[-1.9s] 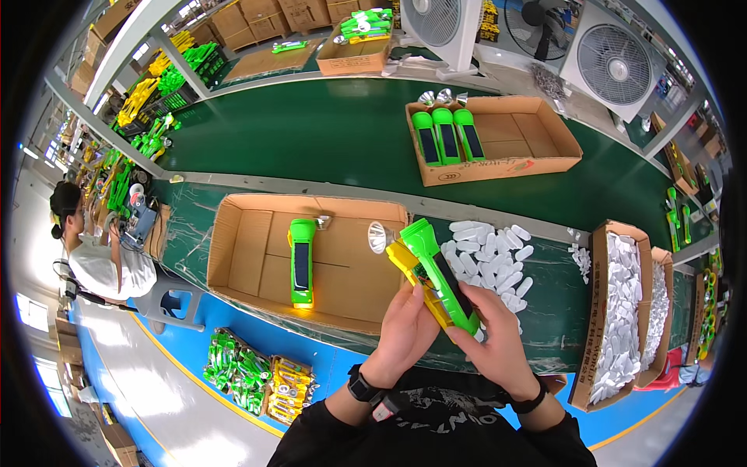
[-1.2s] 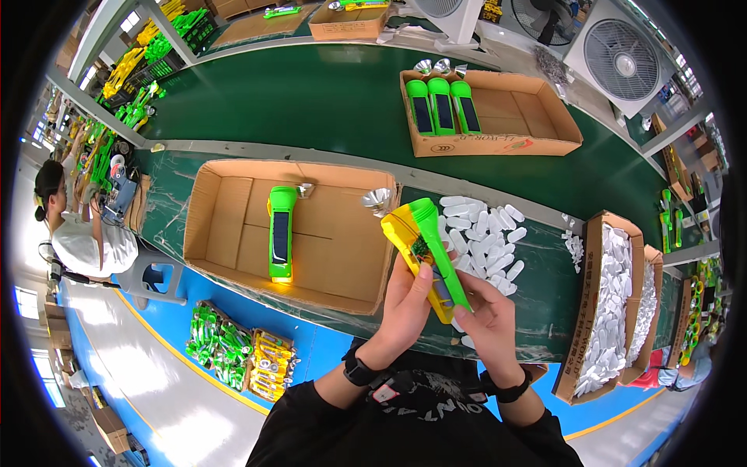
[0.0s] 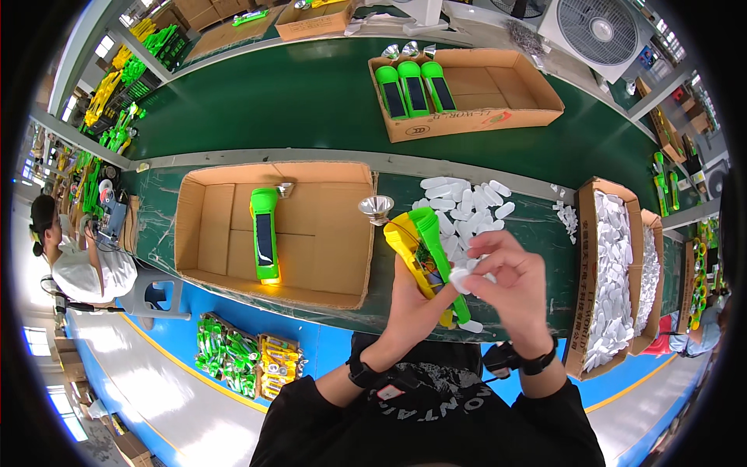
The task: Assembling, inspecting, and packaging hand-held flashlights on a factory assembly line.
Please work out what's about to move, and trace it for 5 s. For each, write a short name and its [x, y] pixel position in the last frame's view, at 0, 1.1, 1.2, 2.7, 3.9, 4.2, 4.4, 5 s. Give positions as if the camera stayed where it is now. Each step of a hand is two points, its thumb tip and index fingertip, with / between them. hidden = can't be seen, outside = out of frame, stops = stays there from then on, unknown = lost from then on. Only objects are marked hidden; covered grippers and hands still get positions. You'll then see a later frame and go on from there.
green and yellow flashlight: [427, 264] [421, 245] [421, 245] [418, 257] [443, 315] [444, 323] [442, 321] [440, 283]
white oval plastic cover: [462, 278] [423, 268] [423, 269] [406, 266] [438, 312] [444, 319] [447, 319] [433, 298]
small white switch button: hidden hidden hidden hidden hidden [557, 209] [557, 207] [489, 272]
left hand: [455, 287]/[430, 244] [453, 270]/[429, 237] [454, 272]/[430, 238] [406, 258]/[424, 233] [442, 315]/[458, 297] [444, 330]/[455, 300] [447, 330]/[452, 295] [452, 314]/[431, 263]
right hand: [466, 283]/[472, 274] [427, 280]/[441, 270] [428, 279]/[441, 270] [438, 305]/[450, 277] [562, 229]/[568, 219] [559, 212]/[560, 201] [560, 205]/[562, 199] [489, 278]/[494, 269]

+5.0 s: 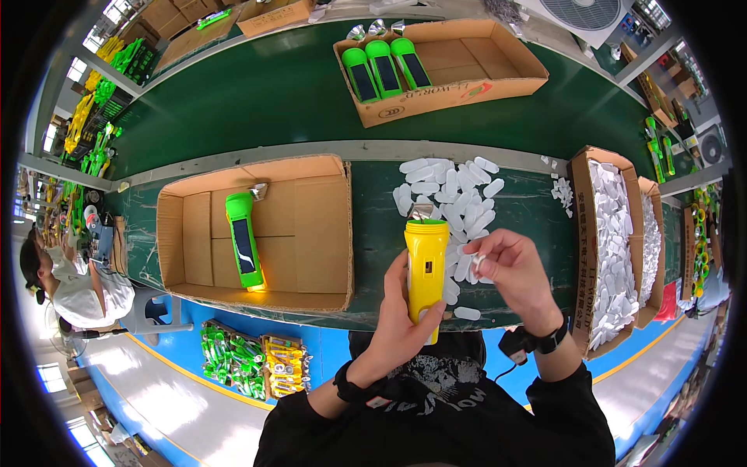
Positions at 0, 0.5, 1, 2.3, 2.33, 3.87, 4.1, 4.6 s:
green and yellow flashlight: [426, 274] [420, 266] [427, 253] [433, 45] [433, 46] [431, 58] stops
green and yellow flashlight: [244, 242] [244, 242] [244, 242] [250, 241] [249, 241] [385, 223] [388, 227] [396, 223]
white oval plastic cover: [420, 291] [405, 273] [412, 265] hidden hidden hidden hidden hidden
small white switch button: [477, 258] [434, 274] hidden hidden hidden hidden hidden hidden
left hand: [442, 306]/[414, 255] [434, 300]/[401, 252] [433, 293]/[404, 244] [268, 243]/[242, 243] [267, 244]/[242, 244] [351, 225]/[379, 201] [358, 224]/[388, 200] [364, 225]/[392, 199]
right hand: [478, 265]/[483, 254] [433, 278]/[436, 272] [433, 258]/[431, 223] [441, 60]/[435, 29] [441, 63]/[435, 30] [410, 275]/[417, 222] [426, 270]/[423, 225] [436, 257]/[434, 217]

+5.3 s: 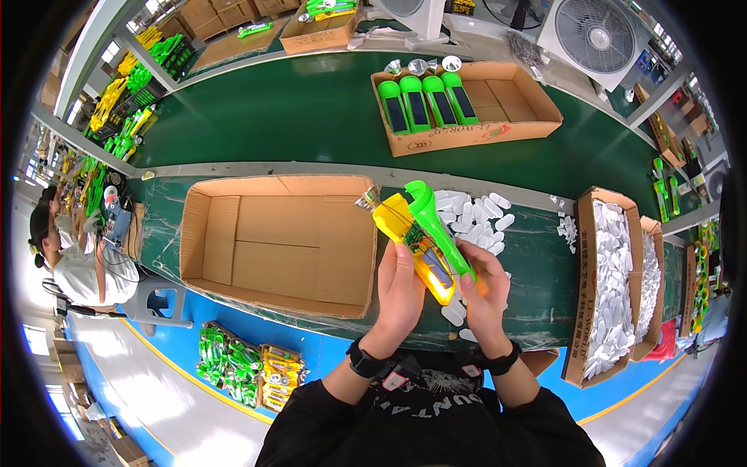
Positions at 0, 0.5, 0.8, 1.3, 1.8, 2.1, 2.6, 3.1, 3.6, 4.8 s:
green and yellow flashlight: [425, 242] [421, 240] [414, 246] [414, 250] [411, 257] [408, 276] [414, 283] [427, 276] [434, 262] [427, 259]
white oval plastic cover: hidden hidden hidden hidden hidden hidden [493, 245] [527, 256] [431, 279] [407, 253]
left hand: [399, 243]/[417, 221] [400, 244]/[413, 221] [395, 241]/[412, 219] [431, 265]/[422, 229] [405, 249]/[415, 234] [420, 289]/[409, 240] [429, 300]/[419, 259] [450, 299]/[434, 257] [470, 287]/[436, 242] [424, 256]/[430, 234]
right hand: [460, 273]/[463, 246] [461, 272]/[460, 248] [455, 280]/[453, 255] [450, 290]/[448, 265] [444, 302]/[447, 275] [500, 263]/[499, 249] [501, 256]/[498, 245] [534, 258]/[537, 252] [441, 284]/[450, 280] [458, 306]/[463, 276]

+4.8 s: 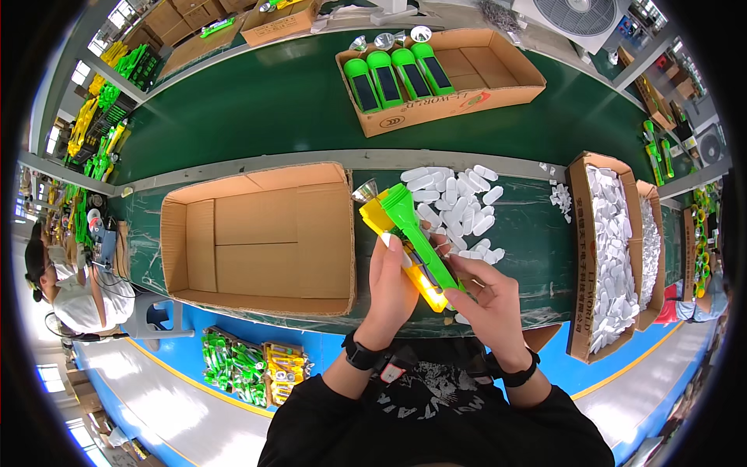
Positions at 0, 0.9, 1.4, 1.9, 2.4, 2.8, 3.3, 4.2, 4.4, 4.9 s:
green and yellow flashlight: [411, 245] [411, 253] [413, 252] [436, 293] [461, 303] [444, 320] [450, 292] [450, 275] [453, 277] [450, 267]
white oval plastic cover: [389, 241] [402, 261] [405, 264] [428, 287] [450, 308] [450, 309] [445, 301] [435, 285] [441, 287] [434, 272]
small white switch button: hidden hidden hidden hidden hidden [555, 204] [533, 223] [461, 284] [462, 287] [456, 268]
left hand: [406, 243]/[411, 217] [383, 245]/[409, 221] [391, 251]/[405, 213] [448, 308]/[455, 272] [474, 318]/[476, 288] [454, 322]/[462, 292] [460, 322]/[449, 264] [461, 307]/[436, 254] [459, 310]/[442, 257] [464, 303]/[440, 244]
right hand: [450, 292]/[452, 259] [440, 305]/[448, 272] [439, 304]/[446, 268] [477, 293]/[478, 250] [497, 266]/[482, 247] [552, 208]/[559, 199] [533, 223]/[532, 217] [457, 290]/[467, 261] [456, 287]/[466, 245] [455, 272]/[463, 227]

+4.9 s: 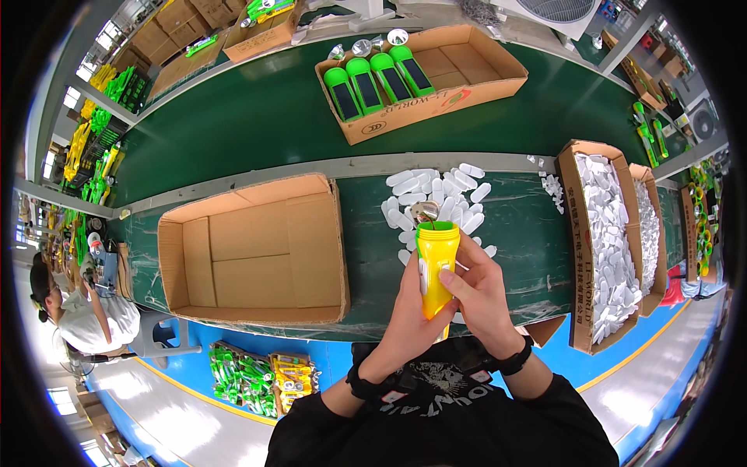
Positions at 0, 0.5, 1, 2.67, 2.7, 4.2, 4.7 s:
green and yellow flashlight: [438, 269] [418, 274] [451, 64] [436, 68] [437, 68] [439, 71] [430, 63]
white oval plastic cover: [423, 274] [440, 156] [447, 54] hidden hidden hidden hidden
small white switch button: [445, 270] [412, 264] hidden hidden hidden hidden hidden
left hand: [455, 303]/[427, 247] [439, 298]/[413, 248] [370, 316]/[349, 289] [357, 322]/[349, 308] [357, 322]/[349, 308] [362, 320]/[351, 304] [403, 354]/[402, 346]
right hand: [442, 273]/[449, 227] [451, 290]/[436, 255] [463, 103]/[461, 53] [436, 76]/[447, 58] [435, 69]/[448, 51] [442, 76]/[444, 63] [534, 137]/[536, 126]

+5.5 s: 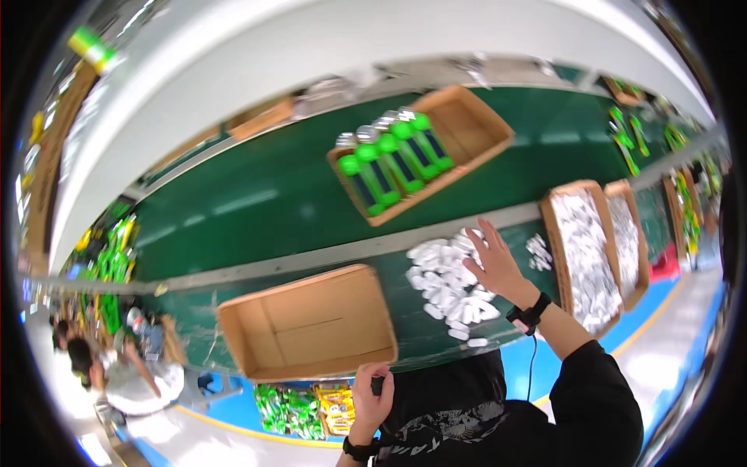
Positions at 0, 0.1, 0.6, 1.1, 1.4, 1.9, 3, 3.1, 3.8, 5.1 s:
shallow cardboard box: [308, 325] [308, 325] [308, 325] [282, 321] [261, 325] [301, 320] [259, 329] stops
left hand: [389, 377]/[385, 368] [363, 389]/[356, 380] [311, 416]/[304, 411] [282, 403]/[277, 395] [212, 372]/[206, 367] [117, 295]/[113, 292] unknown
right hand: [469, 260]/[474, 231] [454, 261]/[447, 233] [432, 276]/[442, 255] [365, 304]/[362, 289] [323, 307]/[326, 294] [348, 321]/[361, 311] [297, 390]/[303, 382] [297, 390]/[304, 382] [282, 400]/[290, 393] [281, 409]/[286, 403]

